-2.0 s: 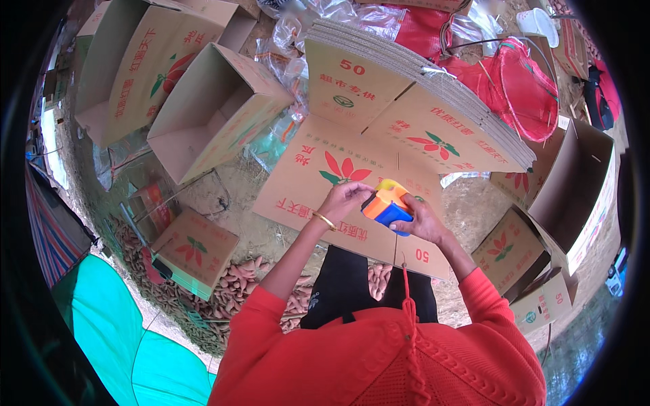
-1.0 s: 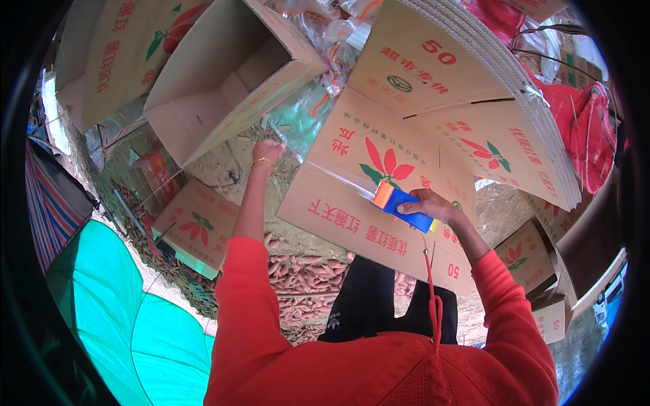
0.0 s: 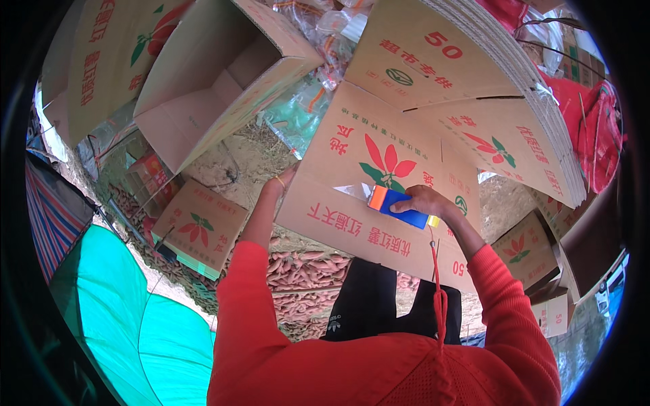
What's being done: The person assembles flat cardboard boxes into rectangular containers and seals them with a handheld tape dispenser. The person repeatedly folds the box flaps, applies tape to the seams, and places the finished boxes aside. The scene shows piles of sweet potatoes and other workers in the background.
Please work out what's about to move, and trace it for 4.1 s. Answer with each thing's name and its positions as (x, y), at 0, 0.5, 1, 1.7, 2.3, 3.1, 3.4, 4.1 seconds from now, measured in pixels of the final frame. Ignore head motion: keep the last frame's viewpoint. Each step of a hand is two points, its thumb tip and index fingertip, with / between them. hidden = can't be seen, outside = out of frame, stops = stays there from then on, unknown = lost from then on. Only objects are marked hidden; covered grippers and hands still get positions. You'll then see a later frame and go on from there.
blue and orange tape dispenser: (400, 207) (398, 203) (471, 243) (485, 260) (471, 263) (484, 255) (523, 293) hidden
printed cardboard box: (386, 183) (394, 181) (430, 201) (433, 205) (466, 212) (542, 276) (563, 353) hidden
left hand: (304, 168)/(308, 175) (313, 159)/(293, 161) (296, 155)/(275, 163) (285, 151)/(266, 156) (425, 219)/(430, 197) (450, 258)/(465, 246) (491, 314)/(510, 305) unknown
right hand: (393, 208)/(406, 201) (388, 204)/(401, 203) (471, 244)/(470, 243) (486, 261)/(481, 261) (476, 260)/(467, 259) (495, 251)/(480, 248) (538, 288)/(527, 280) unknown

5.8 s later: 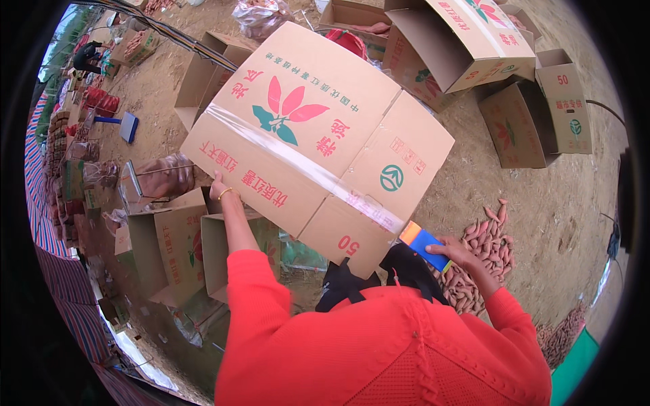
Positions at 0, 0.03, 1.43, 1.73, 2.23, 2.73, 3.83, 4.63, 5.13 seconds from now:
blue and orange tape dispenser: (426, 247) (427, 249) (410, 251) (413, 252) (406, 260) hidden (425, 256) (414, 212) (452, 96)
printed cardboard box: (317, 147) (318, 146) (334, 157) (336, 153) (350, 155) (343, 151) (345, 140) (301, 79) (285, 85)
left hand: (217, 170)/(220, 172) (217, 170)/(221, 172) (231, 173)/(226, 182) (242, 141)/(225, 136) (295, 152)/(279, 135) (298, 163)/(282, 145) (390, 221)/(403, 207) (259, 176)/(261, 149) (249, 189)/(249, 163)
right hand: (426, 245)/(424, 248) (430, 249)/(428, 251) (404, 252)/(408, 248) (408, 255)/(414, 250) (397, 259)/(399, 248) (377, 233)/(377, 227) (415, 250)/(427, 254) (399, 212)/(412, 203) (425, 115)/(442, 103)

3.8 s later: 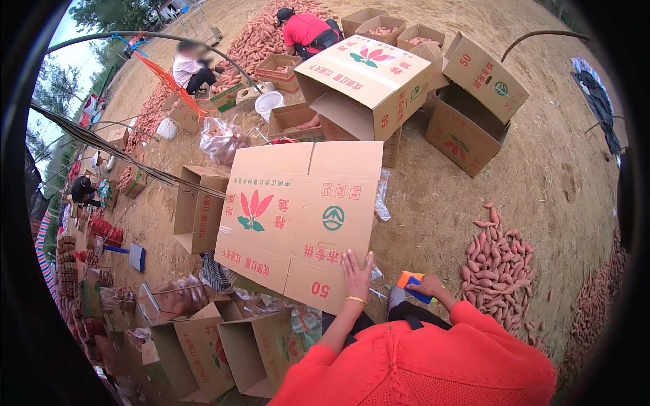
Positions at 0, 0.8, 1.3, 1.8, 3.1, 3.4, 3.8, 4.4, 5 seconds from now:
blue and orange tape dispenser: (415, 286) (376, 251) (352, 154) (379, 81) (374, 74) stops
printed cardboard box: (300, 218) (243, 183) (237, 190) (235, 184) (233, 290) (214, 296) (179, 275) (164, 247) (172, 288)
left hand: (364, 268)/(368, 252) (235, 255)/(230, 235) (231, 265)/(226, 246) (224, 252)/(219, 235) (240, 395)/(227, 389) outside (196, 382)/(182, 383) (180, 363)/(158, 370) (185, 380)/(164, 396)
right hand: (406, 286)/(424, 287) (369, 258)/(384, 248) (347, 172)/(358, 156) (375, 92)/(382, 79) (270, 187)/(257, 185) (255, 149)/(249, 162) (195, 105)/(208, 133) (202, 158)/(204, 128) (194, 193)/(202, 153)

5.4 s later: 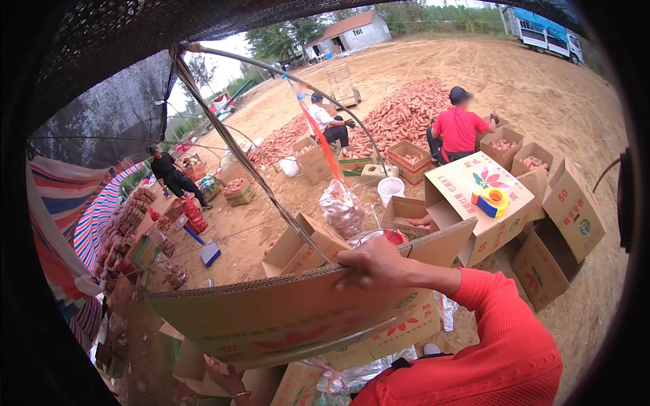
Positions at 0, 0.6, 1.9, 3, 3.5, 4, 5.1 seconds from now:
printed cardboard box: (305, 310) (371, 335) (430, 360) (433, 364) (443, 366) (433, 370) (418, 374)
left hand: (229, 361)/(204, 356) (279, 334)/(251, 335) (375, 389)/(353, 395) (386, 393)/(362, 398) (423, 403)/(398, 402) outside/(381, 404) (409, 400)/(389, 389)
right hand: (341, 286)/(350, 266) (384, 331)/(384, 322) (445, 360)/(444, 358) (444, 348)/(449, 344) (413, 341)/(417, 339) (388, 368)/(389, 363) (457, 339)/(459, 325)

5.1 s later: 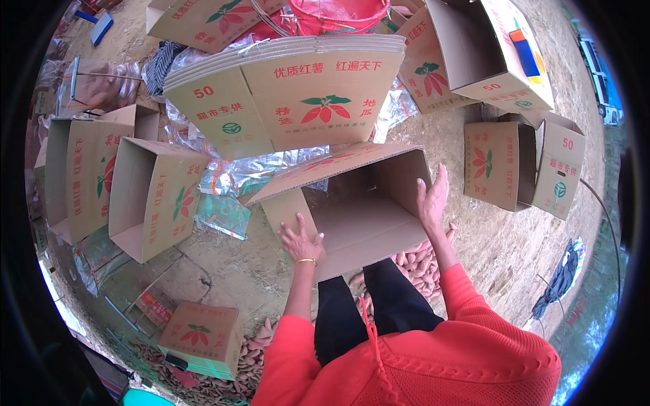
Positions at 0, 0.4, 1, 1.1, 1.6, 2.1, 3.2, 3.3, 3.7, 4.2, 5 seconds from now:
left hand: (319, 236)/(297, 213) (315, 238)/(297, 213) (328, 293)/(326, 252) (315, 287)/(323, 247) (318, 288)/(323, 260) (317, 285)/(323, 259) (304, 236)/(267, 228) (307, 239)/(270, 232) (309, 238)/(274, 229) (305, 228)/(267, 228) (304, 226)/(267, 226)
right hand: (414, 183)/(426, 166) (387, 208)/(393, 185) (378, 208)/(379, 185) (375, 210)/(377, 187) (316, 233)/(300, 217) (388, 254)/(382, 244) (342, 182)/(338, 166) (348, 193)/(345, 182) (360, 223)/(347, 210) (360, 222)/(345, 206) (373, 216)/(373, 175)

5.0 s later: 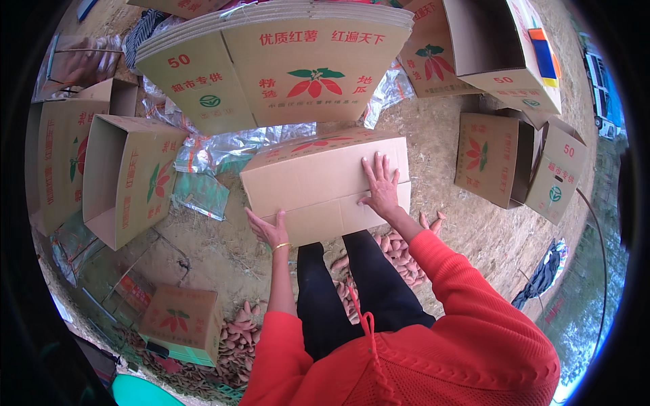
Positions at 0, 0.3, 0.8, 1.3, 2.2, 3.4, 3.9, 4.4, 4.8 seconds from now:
blue and orange tape dispenser: (544, 56) (544, 56) (544, 56) (544, 56) (544, 54) (412, 154) (340, 204) (320, 226) (306, 231)
printed cardboard box: (328, 187) (328, 185) (326, 185) (326, 183) (323, 180) (324, 183) (281, 211) stops
left hand: (285, 210)/(245, 209) (290, 214)/(247, 208) (288, 208)/(247, 205) (320, 215)/(304, 189) (317, 222)/(306, 193) (330, 203)/(327, 183) (288, 208)/(291, 189) (285, 214)/(289, 215) (250, 214)/(254, 216)
right hand: (362, 203)/(364, 158) (363, 206)/(369, 158) (368, 194)/(376, 160) (364, 195)/(372, 159) (539, 62)/(553, 62) (416, 189)/(426, 162) (365, 241)/(371, 202) (337, 252)/(345, 217) (314, 248)/(331, 220)

